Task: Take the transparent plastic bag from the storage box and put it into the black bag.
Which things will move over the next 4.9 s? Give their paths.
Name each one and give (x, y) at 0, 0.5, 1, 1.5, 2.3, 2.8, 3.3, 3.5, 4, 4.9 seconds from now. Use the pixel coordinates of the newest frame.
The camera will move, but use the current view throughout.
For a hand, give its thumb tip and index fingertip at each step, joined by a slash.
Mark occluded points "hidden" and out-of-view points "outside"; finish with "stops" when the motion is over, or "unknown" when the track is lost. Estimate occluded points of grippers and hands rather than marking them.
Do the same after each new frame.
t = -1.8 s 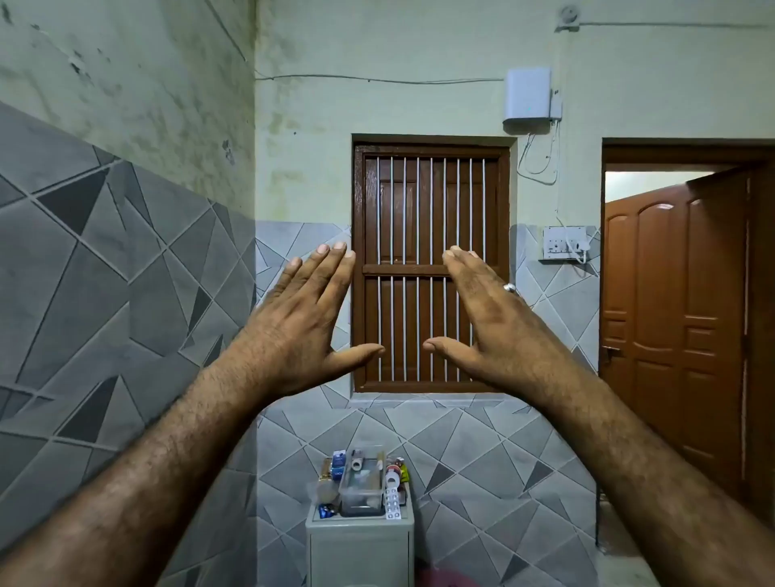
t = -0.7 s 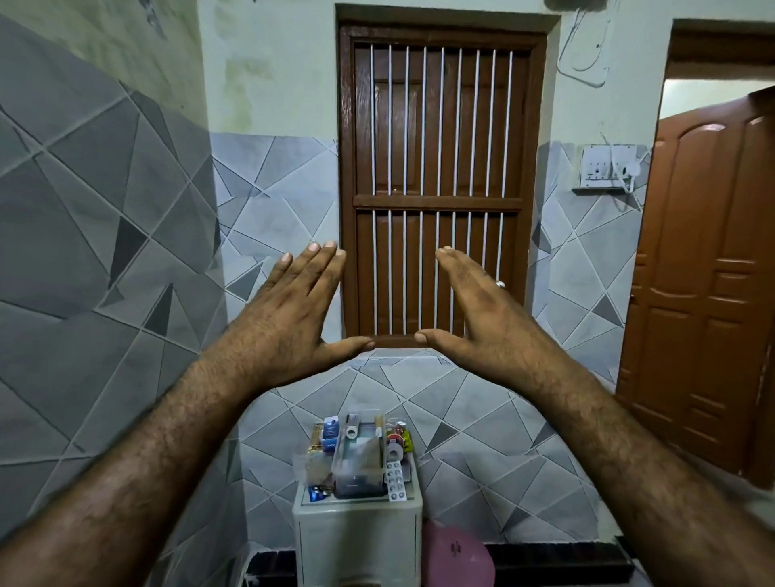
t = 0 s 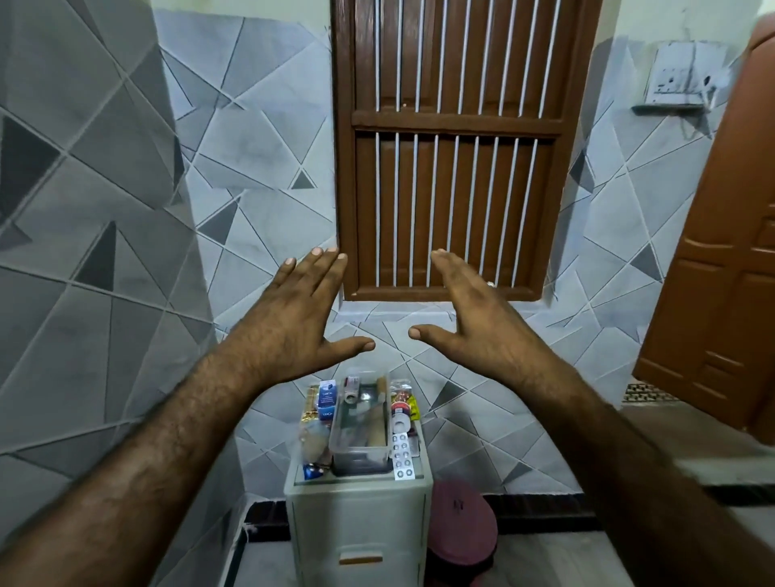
transparent zip bag with white contents: hidden hidden (359, 428) (359, 428) (367, 414) (367, 418) (372, 368) (381, 367) (383, 384) (383, 398)
left hand: (375, 335)/(345, 246) (391, 333)/(363, 272) (374, 366)/(354, 319) (366, 381)/(351, 347) (384, 425)/(361, 413) (385, 433)/(363, 435) (367, 384)/(366, 391) (367, 385)/(368, 383) (371, 427)/(362, 419) (367, 440)/(366, 435)
right hand: (407, 324)/(430, 244) (412, 330)/(425, 277) (401, 355)/(407, 312) (380, 370)/(387, 338) (371, 404)/(373, 393) (367, 395)/(367, 397) (396, 364)/(392, 358) (405, 367)/(402, 361) (403, 381)/(397, 377) (409, 393)/(405, 390)

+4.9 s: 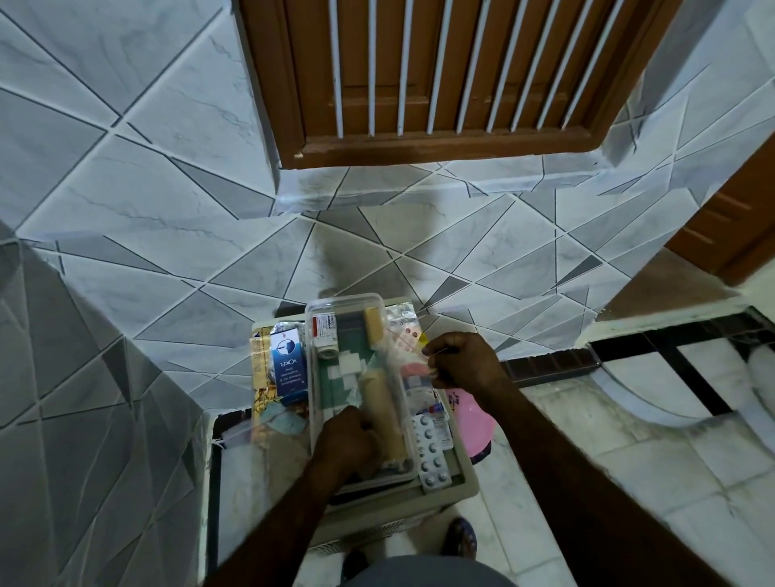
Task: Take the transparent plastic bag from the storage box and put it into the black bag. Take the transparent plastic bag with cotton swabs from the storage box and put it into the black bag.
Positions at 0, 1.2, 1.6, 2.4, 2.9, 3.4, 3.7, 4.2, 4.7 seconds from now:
transparent zip bag with white contents: (390, 369) (451, 333) (483, 310) (530, 324) (516, 375) (489, 390) (463, 385) hidden hidden
left hand: (373, 441)/(367, 424) (428, 335)/(410, 319) (467, 315)/(460, 315) (518, 334)/(518, 328) (505, 384)/(503, 385) (472, 392)/(469, 392) (474, 396)/(465, 399) (521, 344)/(509, 339) (485, 338)/(473, 321)
right hand: (436, 363)/(427, 356) (465, 351)/(465, 333) (492, 318)/(486, 313) (538, 333)/(530, 324) (532, 385)/(532, 377) (494, 394)/(494, 396) (494, 400)/(493, 395) (524, 351)/(517, 348) (478, 326)/(469, 318)

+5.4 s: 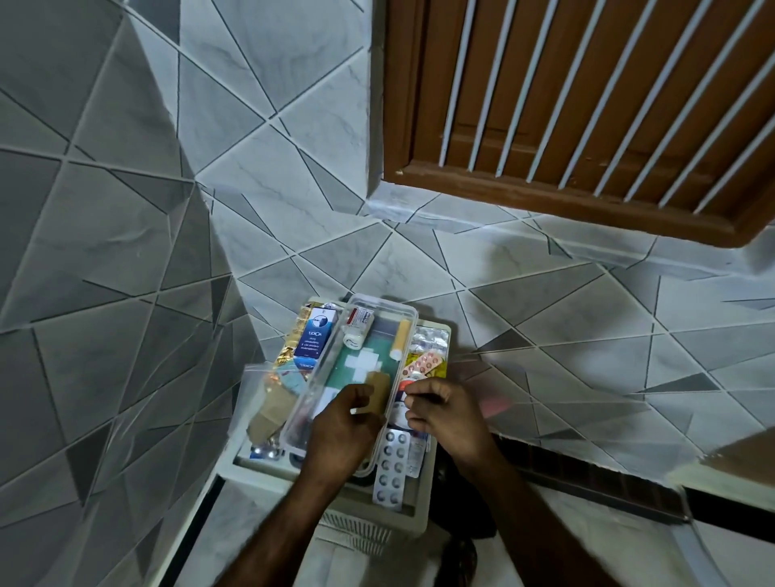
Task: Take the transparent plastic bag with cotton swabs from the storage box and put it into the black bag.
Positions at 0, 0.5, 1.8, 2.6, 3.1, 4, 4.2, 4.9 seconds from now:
transparent bag with cotton swabs: (266, 411) (266, 411) (268, 403) (328, 335) (510, 360) (505, 447) (491, 429) hidden
left hand: (380, 416)/(374, 390) (321, 407)/(313, 387) (255, 416)/(249, 412) (314, 354)/(309, 349) (505, 368)/(491, 345) (496, 458)/(494, 462) (490, 468)/(492, 463) (526, 409)/(522, 391)
right hand: (410, 400)/(405, 396) (368, 404)/(363, 400) (283, 396)/(280, 386) (347, 345)/(357, 331) (529, 374)/(543, 366) (519, 462)/(519, 458) (515, 472)/(513, 473) (526, 423)/(524, 415)

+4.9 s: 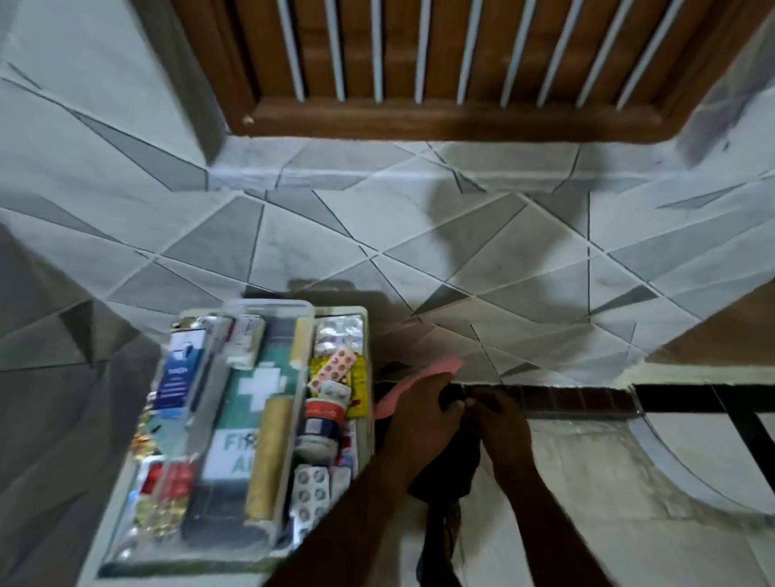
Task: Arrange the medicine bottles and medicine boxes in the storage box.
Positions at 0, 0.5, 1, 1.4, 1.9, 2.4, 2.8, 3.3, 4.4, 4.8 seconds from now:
blue and white medicine box: (179, 370) (179, 370) (179, 370) (167, 373) (170, 374) (100, 373) (90, 388) (150, 407) (34, 385) (34, 385)
white medicine jar with orange and navy label: (320, 431) (320, 431) (320, 431) (315, 428) (326, 421) (314, 384) (268, 337) (263, 335) (271, 337) (271, 337)
left hand: (460, 399)/(455, 373) (230, 435)/(223, 377) (130, 461)/(143, 419) (145, 427)/(154, 373) (168, 418)/(192, 353) (137, 412)/(155, 344) (163, 438)/(184, 371) (200, 451)/(230, 385) (179, 385)/(178, 351) (174, 375)/(166, 373)
right hand: (468, 405)/(465, 394) (352, 395)/(349, 378) (283, 428)/(273, 404) (292, 474)/(291, 398) (312, 459)/(305, 413) (297, 408)/(300, 356) (249, 359)/(261, 313) (254, 353)/(262, 313) (290, 316)/(298, 297) (348, 376)/(355, 373)

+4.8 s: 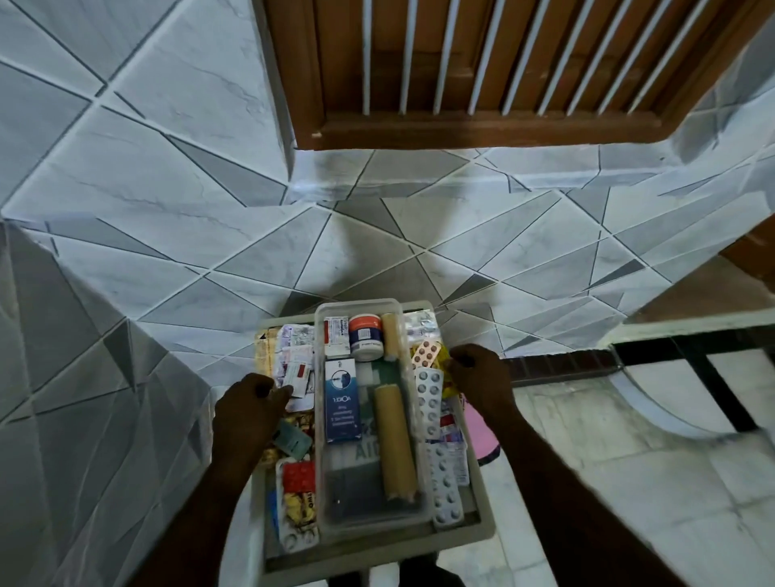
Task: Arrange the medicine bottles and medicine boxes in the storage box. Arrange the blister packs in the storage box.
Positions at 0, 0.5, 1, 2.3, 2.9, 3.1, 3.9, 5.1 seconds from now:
silver blister pack of white tablets: (426, 403) (427, 401) (426, 398) (371, 374) (370, 384) (370, 384) (370, 384) hidden
small silver blister pack with red mark: (298, 378) (297, 376) (295, 377) (362, 387) (364, 405) (364, 405) (364, 405) hidden
pink blister pack of red tablets: (425, 353) (425, 353) (425, 353) hidden (428, 358) (426, 357) (430, 351) (369, 385)
white blister pack with red print: (300, 397) (300, 397) (300, 397) (300, 397) (300, 397) (294, 375) (294, 376) (359, 389)
left hand: (289, 382)/(273, 382) (309, 382)/(279, 382) (297, 378)/(282, 381) (364, 385)/(360, 391) (282, 364)/(279, 370) (287, 377)/(271, 380) (308, 391)/(266, 367) (361, 384)/(357, 381)
right hand: (448, 362)/(449, 359) (413, 395)/(430, 369) (415, 388)/(430, 366) (392, 358)/(393, 347) (437, 358)/(446, 346) (420, 366)/(438, 345) (436, 338)/(443, 330) (369, 355)/(366, 353)

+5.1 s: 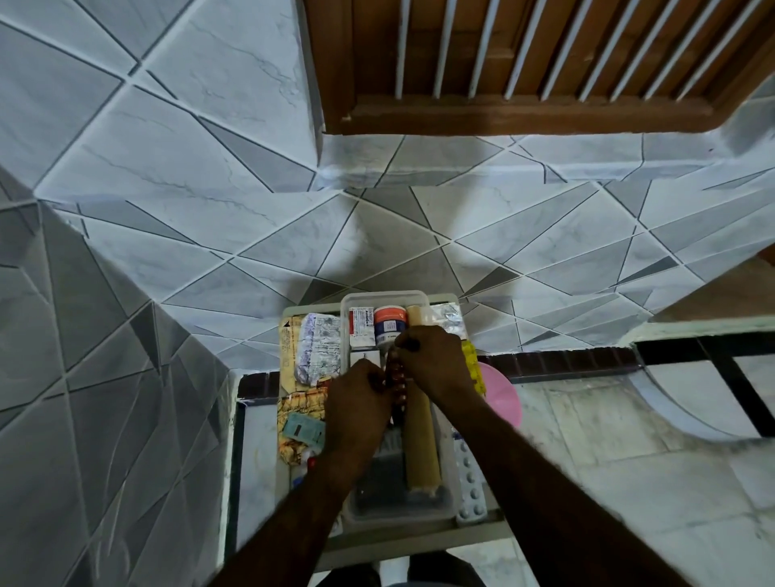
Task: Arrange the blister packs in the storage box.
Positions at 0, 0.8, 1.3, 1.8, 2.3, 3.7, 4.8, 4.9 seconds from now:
teal blister pack: (304, 430) (304, 430) (304, 430) (304, 430) (317, 424) (387, 374) (389, 367) (391, 367)
amber blister pack: (461, 373) (461, 373) (450, 353) (452, 355) (451, 359) (411, 374) (412, 369) (414, 369)
left hand: (388, 377)/(384, 373) (326, 342)/(321, 341) (315, 356)/(295, 369) (319, 370)/(302, 361) (320, 426)/(309, 377) (388, 368)/(383, 374) (387, 362)/(380, 363) (394, 363)/(386, 364)
right hand: (396, 348)/(393, 345) (478, 335)/(476, 334) (439, 371)/(459, 351) (447, 366)/(453, 362) (449, 361)/(453, 367) (415, 358)/(418, 358) (415, 351)/(418, 350) (418, 352)/(419, 349)

